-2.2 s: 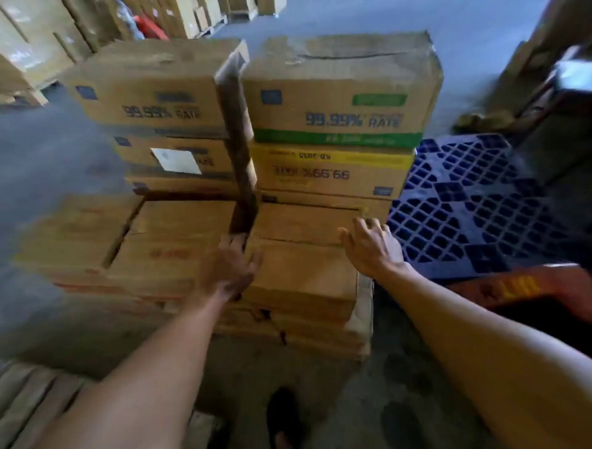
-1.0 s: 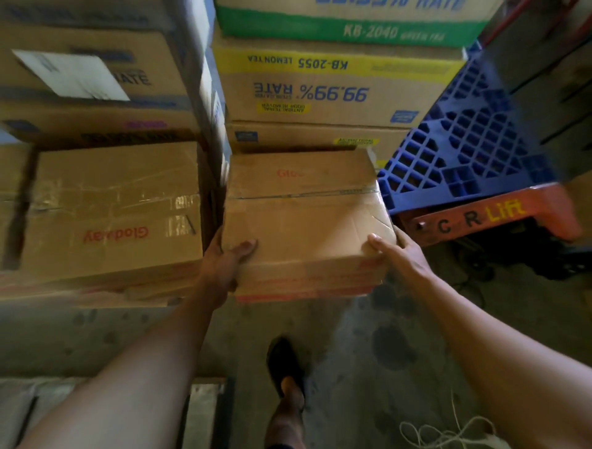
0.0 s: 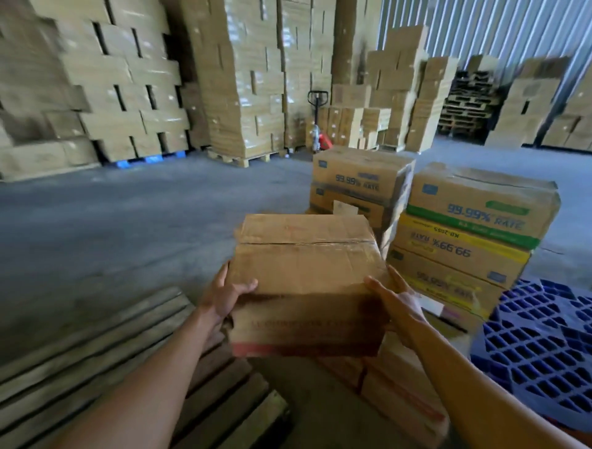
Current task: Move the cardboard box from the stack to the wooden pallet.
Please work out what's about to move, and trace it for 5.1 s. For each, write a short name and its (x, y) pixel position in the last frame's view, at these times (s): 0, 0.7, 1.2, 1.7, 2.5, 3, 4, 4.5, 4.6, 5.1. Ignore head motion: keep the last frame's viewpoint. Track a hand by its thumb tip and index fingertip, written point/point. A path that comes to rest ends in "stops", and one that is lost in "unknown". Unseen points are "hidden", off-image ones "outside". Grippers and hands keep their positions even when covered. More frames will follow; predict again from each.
Glodway cardboard box with faded logo: (307, 280) outside outside outside outside outside outside outside stops
left hand: (257, 281)/(232, 264) outside outside outside outside outside outside outside (30, 337)/(28, 333) (204, 306)/(206, 303)
right hand: (366, 273)/(388, 261) (53, 286)/(95, 259) (14, 305)/(36, 288) outside/(18, 325) outside/(10, 396) (1, 398)/(18, 387) (3, 403)/(29, 388) (92, 337)/(110, 329) (123, 327)/(140, 320) (265, 324)/(278, 322)

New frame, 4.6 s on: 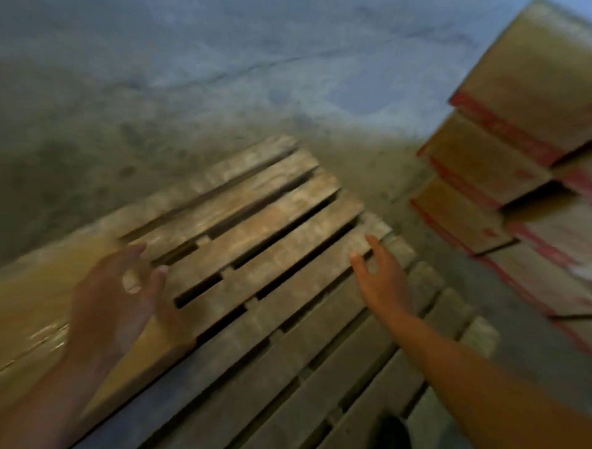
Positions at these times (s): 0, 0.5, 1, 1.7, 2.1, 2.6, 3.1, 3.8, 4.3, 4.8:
Glodway cardboard box with red print: hidden outside outside outside outside outside outside outside (280, 257) (227, 232)
left hand: (167, 265)/(144, 247) (530, 228)/(497, 213) outside outside outside outside outside outside (239, 331)/(210, 314) (206, 297)/(175, 294)
right hand: (351, 249)/(365, 232) outside outside outside outside outside outside outside/(557, 398) (346, 243)/(340, 238) (289, 223)/(287, 214)

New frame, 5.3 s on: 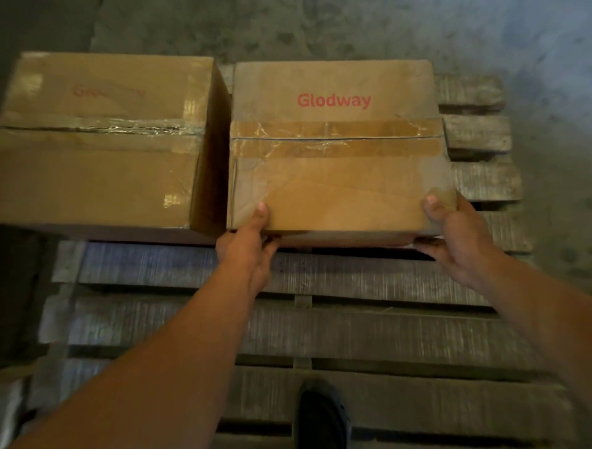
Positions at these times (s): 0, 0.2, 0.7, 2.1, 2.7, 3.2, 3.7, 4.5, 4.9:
Glodway cardboard box with red print: (338, 150) (320, 157) (311, 150) hidden hidden (348, 138) stops
Glodway cardboard box with red print: hidden hidden hidden hidden hidden outside outside (491, 145) (482, 154)
left hand: (267, 206)/(252, 215) (248, 212)/(234, 220) (239, 205)/(225, 211) unknown
right hand: (425, 198)/(432, 185) (407, 209)/(411, 194) (397, 198)/(404, 189) unknown

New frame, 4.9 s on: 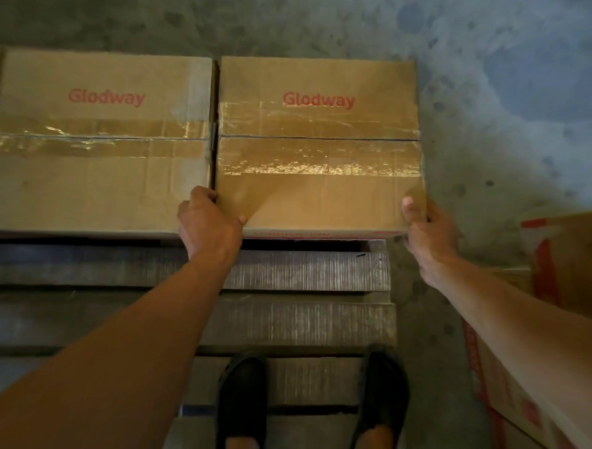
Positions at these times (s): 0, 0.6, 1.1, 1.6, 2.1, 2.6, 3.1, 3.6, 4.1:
Glodway cardboard box with red print: (319, 146) (247, 294) stops
Glodway cardboard box with red print: (560, 264) (560, 264) (560, 264) (560, 264) outside (542, 225) (585, 122) (356, 84) outside
left hand: (243, 213)/(211, 192) (347, 147)/(333, 130) outside outside outside outside outside outside outside
right hand: (407, 196)/(404, 195) (529, 215)/(541, 219) outside outside outside outside outside unknown

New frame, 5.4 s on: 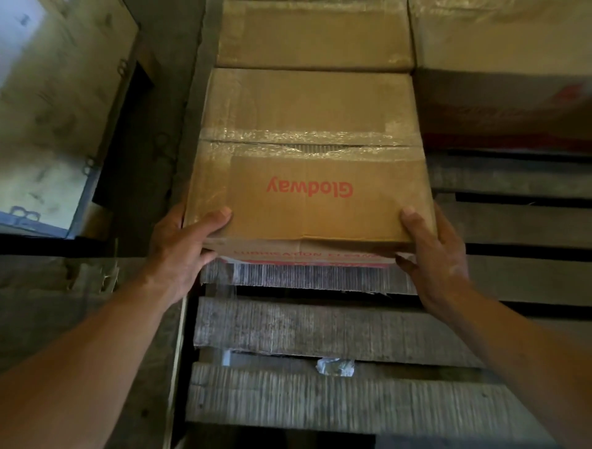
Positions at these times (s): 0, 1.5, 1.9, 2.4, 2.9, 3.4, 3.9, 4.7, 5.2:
left hand: (232, 215)/(214, 193) outside outside outside outside outside outside outside outside
right hand: (404, 209)/(415, 194) outside outside outside outside outside outside outside outside

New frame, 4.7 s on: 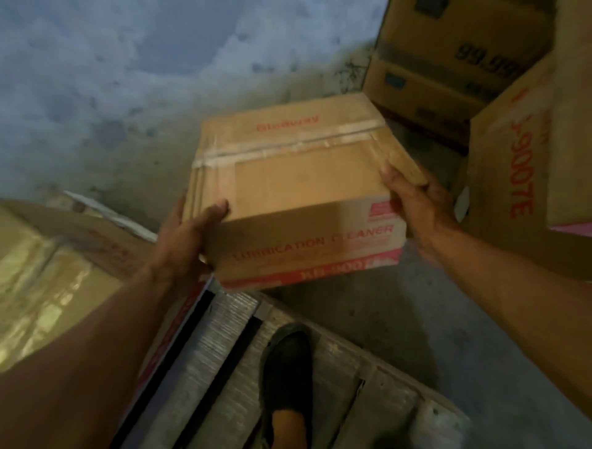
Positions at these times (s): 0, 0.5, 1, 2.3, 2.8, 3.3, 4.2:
Glodway cardboard box with red print: (301, 190) (296, 256) outside outside outside outside hidden
left hand: (227, 202)/(212, 184) (207, 407)/(144, 372) outside outside outside outside unknown
right hand: (386, 166)/(396, 163) (430, 312)/(444, 253) outside outside outside outside unknown

